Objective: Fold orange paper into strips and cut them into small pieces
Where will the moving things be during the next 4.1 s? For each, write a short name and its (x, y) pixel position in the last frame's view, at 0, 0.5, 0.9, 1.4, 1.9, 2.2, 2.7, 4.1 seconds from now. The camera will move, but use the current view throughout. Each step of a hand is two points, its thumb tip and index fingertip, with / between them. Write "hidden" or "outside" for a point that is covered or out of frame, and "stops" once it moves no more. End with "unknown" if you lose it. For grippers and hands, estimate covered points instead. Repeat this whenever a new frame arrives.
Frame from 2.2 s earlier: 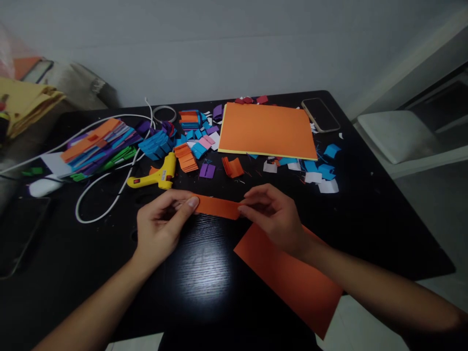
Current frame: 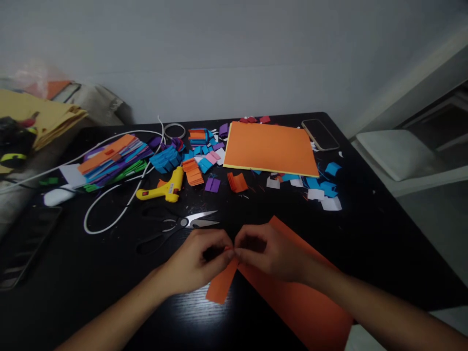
folded orange paper strip: (224, 276) (217, 291) (222, 276) (225, 276) (224, 263) (233, 265) (232, 235) (235, 264)
left hand: (232, 253)/(230, 262) (228, 247)/(225, 259) (225, 238)/(226, 249) (226, 240)/(225, 251) (231, 230)/(229, 232) (226, 236)/(232, 231) (228, 232)/(227, 242) (231, 238)/(229, 245)
right hand: (233, 258)/(239, 259) (234, 255)/(242, 256) (233, 244)/(237, 246) (235, 243)/(236, 244) (237, 248)/(234, 230) (239, 240)/(236, 230) (233, 242)/(236, 229) (232, 238)/(235, 239)

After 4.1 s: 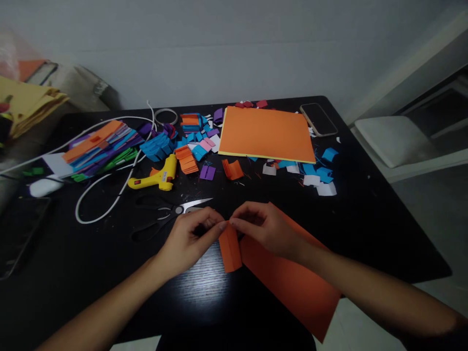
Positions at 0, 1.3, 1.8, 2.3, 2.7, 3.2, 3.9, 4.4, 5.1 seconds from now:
folded orange paper strip: (230, 247) (223, 238) (221, 237) (220, 222) (220, 228) (218, 233) (221, 248) (227, 257) (237, 252)
left hand: (227, 223)/(225, 230) (219, 221)/(223, 215) (209, 212)/(218, 213) (219, 225)/(224, 216) (220, 240)/(225, 220) (209, 254)/(224, 217) (221, 231)/(229, 223) (217, 231)/(236, 224) (222, 237)/(225, 228)
right hand: (227, 223)/(231, 224) (232, 228)/(227, 210) (233, 219)/(230, 208) (234, 217)/(235, 204) (235, 216)/(231, 206) (233, 220)/(230, 213) (233, 224)/(227, 214) (229, 226)/(224, 218) (228, 232)/(226, 227)

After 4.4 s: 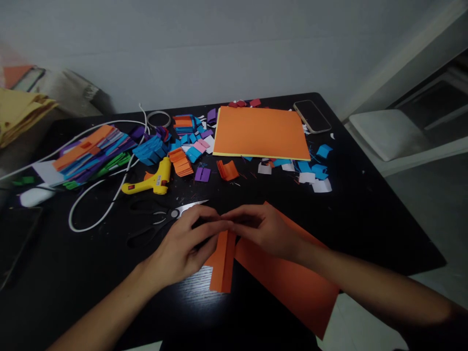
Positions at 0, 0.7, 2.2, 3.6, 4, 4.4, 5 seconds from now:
folded orange paper strip: (223, 259) (234, 253) (231, 266) (231, 252) stops
left hand: (213, 233)/(231, 226) (218, 239)/(221, 230) (220, 234)/(218, 229) (219, 241)/(222, 233) (218, 241)/(220, 232) (219, 242)/(221, 233) (220, 243)/(223, 237)
right hand: (225, 228)/(220, 220) (223, 234)/(222, 228) (225, 238)/(225, 237) (225, 235)/(224, 229) (224, 235)/(226, 226) (224, 237)/(227, 229) (227, 239)/(228, 227)

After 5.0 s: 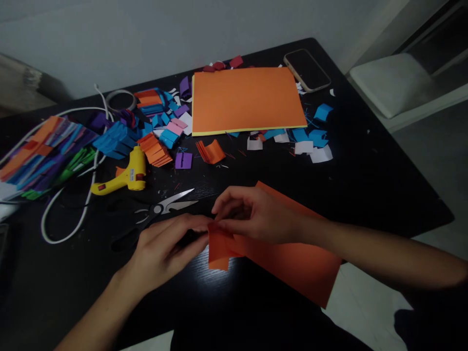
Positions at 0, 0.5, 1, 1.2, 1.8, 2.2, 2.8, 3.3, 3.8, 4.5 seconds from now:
folded orange paper strip: (222, 245) (226, 257) (225, 242) (226, 242) (226, 250) (224, 252) (224, 250) (224, 253) stops
left hand: (208, 236)/(211, 229) (210, 235)/(216, 219) (215, 220)/(214, 225) (215, 221)/(216, 224) (214, 224)/(214, 229) (213, 225)/(212, 232) (211, 224)/(212, 231) (210, 225)/(209, 231) (212, 227)/(213, 233) (205, 226)/(211, 229)
right hand: (217, 230)/(215, 217) (214, 229)/(213, 216) (217, 217)/(213, 217) (215, 218)/(212, 216) (215, 222)/(214, 220) (212, 227)/(213, 224) (217, 218)/(215, 221) (214, 231)/(213, 223) (213, 227)/(214, 226) (215, 225)/(215, 225)

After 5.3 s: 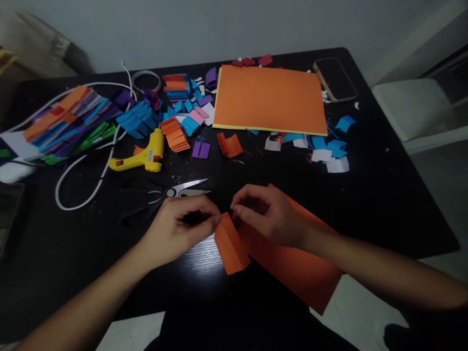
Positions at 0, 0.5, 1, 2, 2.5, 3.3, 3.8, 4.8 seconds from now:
folded orange paper strip: (230, 244) (236, 247) (235, 253) (234, 240) (224, 230) (227, 237) (221, 233) (241, 235)
left hand: (218, 216)/(220, 223) (220, 217)/(223, 224) (221, 223)/(224, 231) (221, 209)/(223, 215) (222, 205)/(223, 210) (220, 212)/(220, 217) (205, 197)/(194, 210) (216, 218)/(224, 218)
right hand: (232, 211)/(232, 212) (227, 217)/(229, 220) (229, 225)/(230, 226) (226, 208)/(230, 211) (228, 210)/(226, 201) (228, 216)/(227, 210) (229, 214)/(229, 208) (227, 207)/(231, 203)

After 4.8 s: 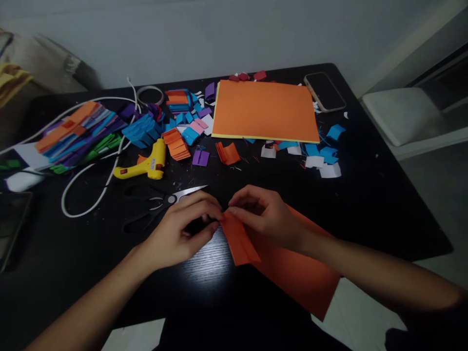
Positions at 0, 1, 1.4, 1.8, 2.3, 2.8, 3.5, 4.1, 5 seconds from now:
folded orange paper strip: (239, 239) (243, 244) (235, 214) (229, 210) (227, 202) (228, 206) (227, 205) (223, 211) (235, 236)
left hand: (215, 223)/(223, 223) (224, 239)/(223, 236) (209, 220)/(221, 215) (208, 212)/(216, 205) (207, 206)/(215, 199) (209, 207)/(215, 201) (209, 207)/(214, 205) (214, 213)/(211, 203) (215, 218)/(215, 212)
right hand: (225, 212)/(230, 208) (226, 216)/(225, 215) (236, 202)/(231, 204) (233, 216)/(227, 200) (231, 211)/(227, 200) (231, 209)/(227, 199) (237, 206)/(232, 200) (239, 213)/(232, 216) (231, 213)/(219, 210)

